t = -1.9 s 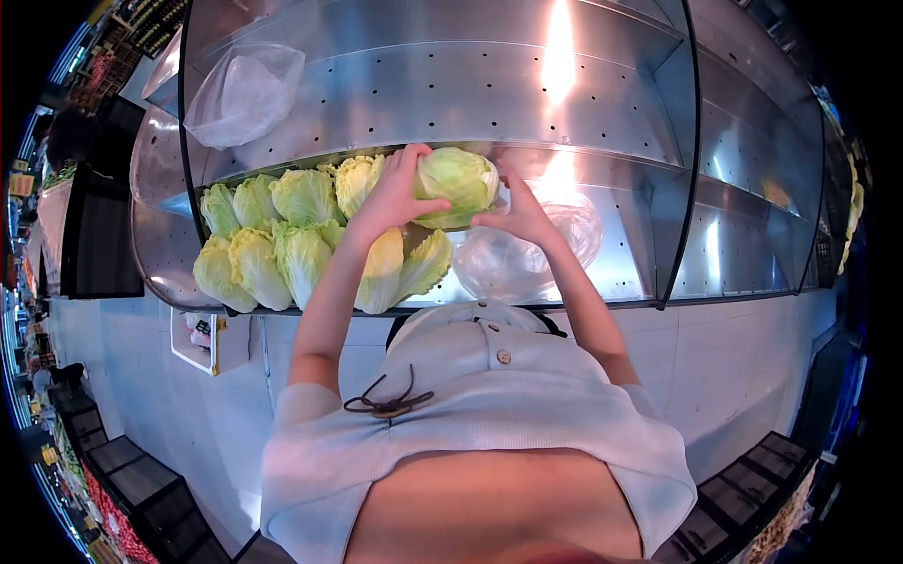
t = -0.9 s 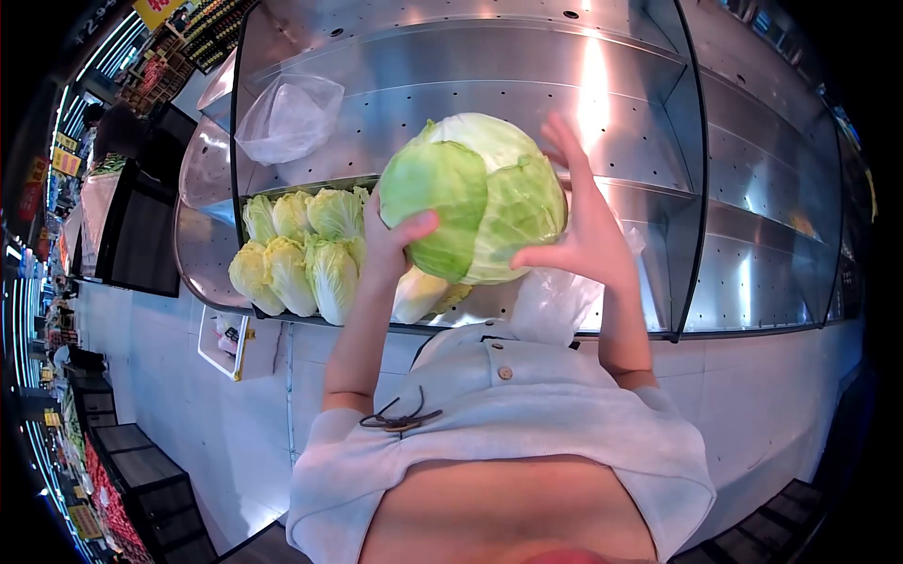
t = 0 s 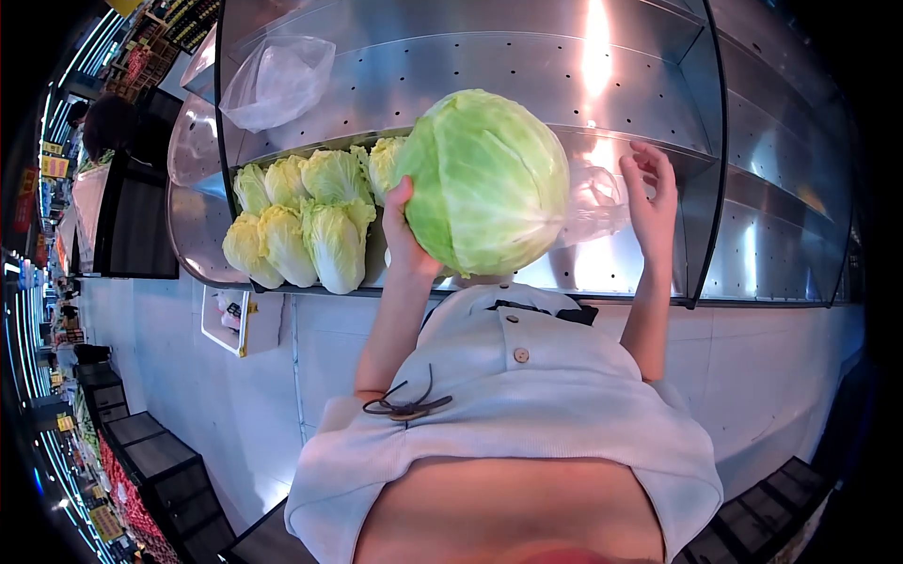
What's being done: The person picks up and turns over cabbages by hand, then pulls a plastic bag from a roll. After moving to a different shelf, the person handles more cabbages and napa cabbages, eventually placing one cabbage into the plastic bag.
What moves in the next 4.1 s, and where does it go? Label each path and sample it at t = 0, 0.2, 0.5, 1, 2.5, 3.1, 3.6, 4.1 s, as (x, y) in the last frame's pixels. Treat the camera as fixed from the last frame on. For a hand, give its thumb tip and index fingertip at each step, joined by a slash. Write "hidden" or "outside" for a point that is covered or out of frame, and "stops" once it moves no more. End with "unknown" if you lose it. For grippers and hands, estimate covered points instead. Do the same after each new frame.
round green cabbage: (483, 182) (487, 195) (474, 206) (448, 225) (494, 239) stops
clear plastic bag: (590, 204) (581, 206) (563, 211) (618, 233) stops
left hand: (402, 177)/(437, 154) (411, 181)/(454, 164) (445, 187)/(510, 188) (443, 204)/(520, 217) (531, 247)/(562, 293) stops
right hand: (615, 162)/(640, 143) (575, 228)/(623, 175) (583, 215)/(590, 209) (604, 231)/(641, 189) (549, 191)/(537, 174) (559, 189)/(543, 174) stops

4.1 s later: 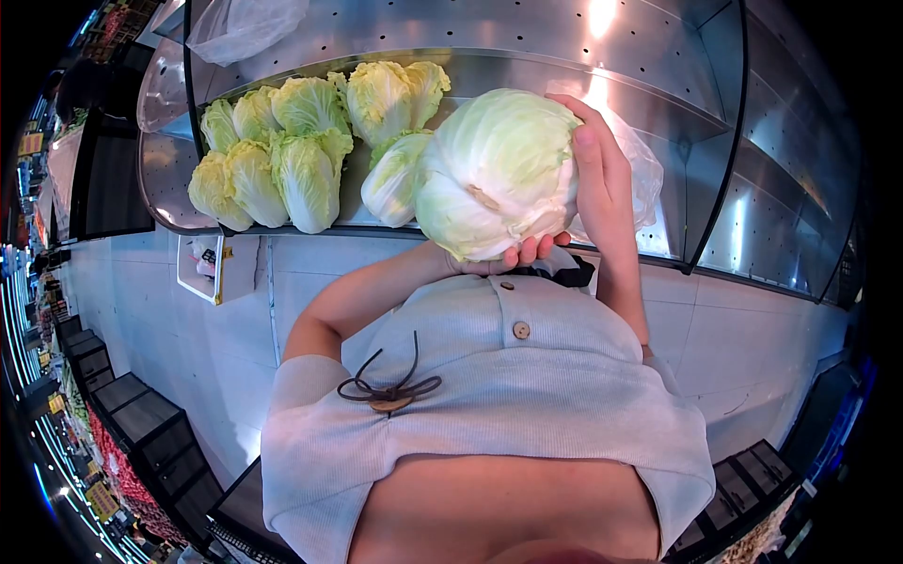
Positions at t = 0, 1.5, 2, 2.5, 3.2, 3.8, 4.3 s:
round green cabbage: (497, 175) (501, 173) (507, 181) (539, 199) (563, 213) (558, 205) (547, 192)
left hand: (529, 184)/(569, 239) (529, 188)/(565, 238) (528, 181)/(565, 223) (520, 169)/(560, 199) (503, 160)/(548, 181) (495, 156)/(544, 176) (483, 155)/(534, 169)
right hand: (579, 126)/(555, 106) (586, 130)/(562, 109) (595, 140)/(569, 111) (634, 159)/(595, 126) (647, 152)/(600, 129) (634, 139)/(591, 119) (637, 121)/(585, 101)

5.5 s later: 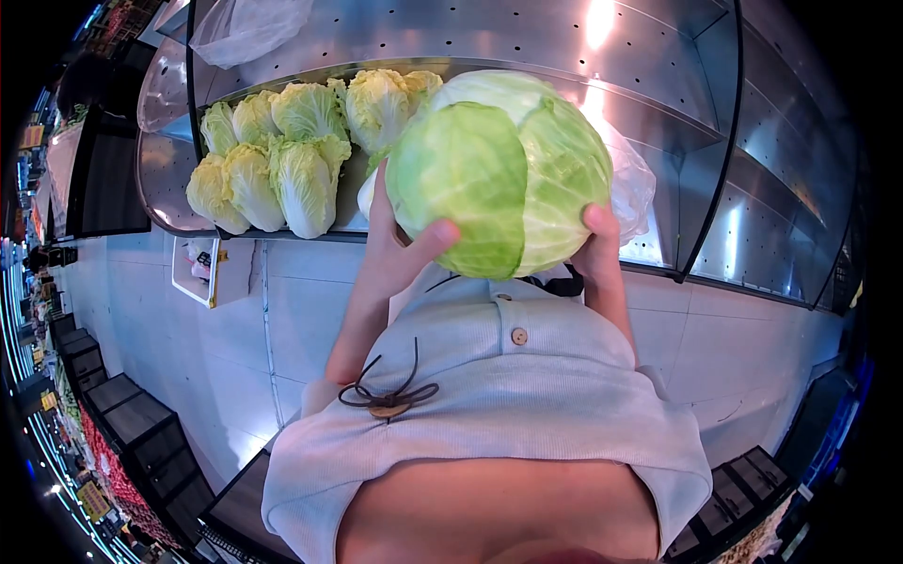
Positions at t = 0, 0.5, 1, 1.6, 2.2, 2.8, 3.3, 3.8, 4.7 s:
round green cabbage: (499, 175) (506, 175) (508, 180) (518, 198) (517, 199) (510, 184) (553, 181) (595, 165) (614, 175)
clear plastic bag: (629, 183) (629, 183) (629, 183) (629, 183) (629, 183) (629, 183) (606, 182) (621, 167) (592, 170)
left hand: (454, 228)/(416, 146) (471, 243)/(425, 148) (495, 248)/(437, 150) (491, 235)/(447, 173) (489, 233)/(447, 174) (457, 172)/(450, 143) (520, 157)/(508, 153) (557, 149)/(548, 149) (451, 317)/(445, 318)
right hand: (589, 204)/(552, 155) (599, 220)/(560, 155) (599, 215)/(555, 154) (607, 198)/(548, 146) (604, 202)/(548, 154) (598, 179)/(570, 166) (619, 158)/(624, 155) (604, 187)/(606, 167) (621, 272)/(606, 248)

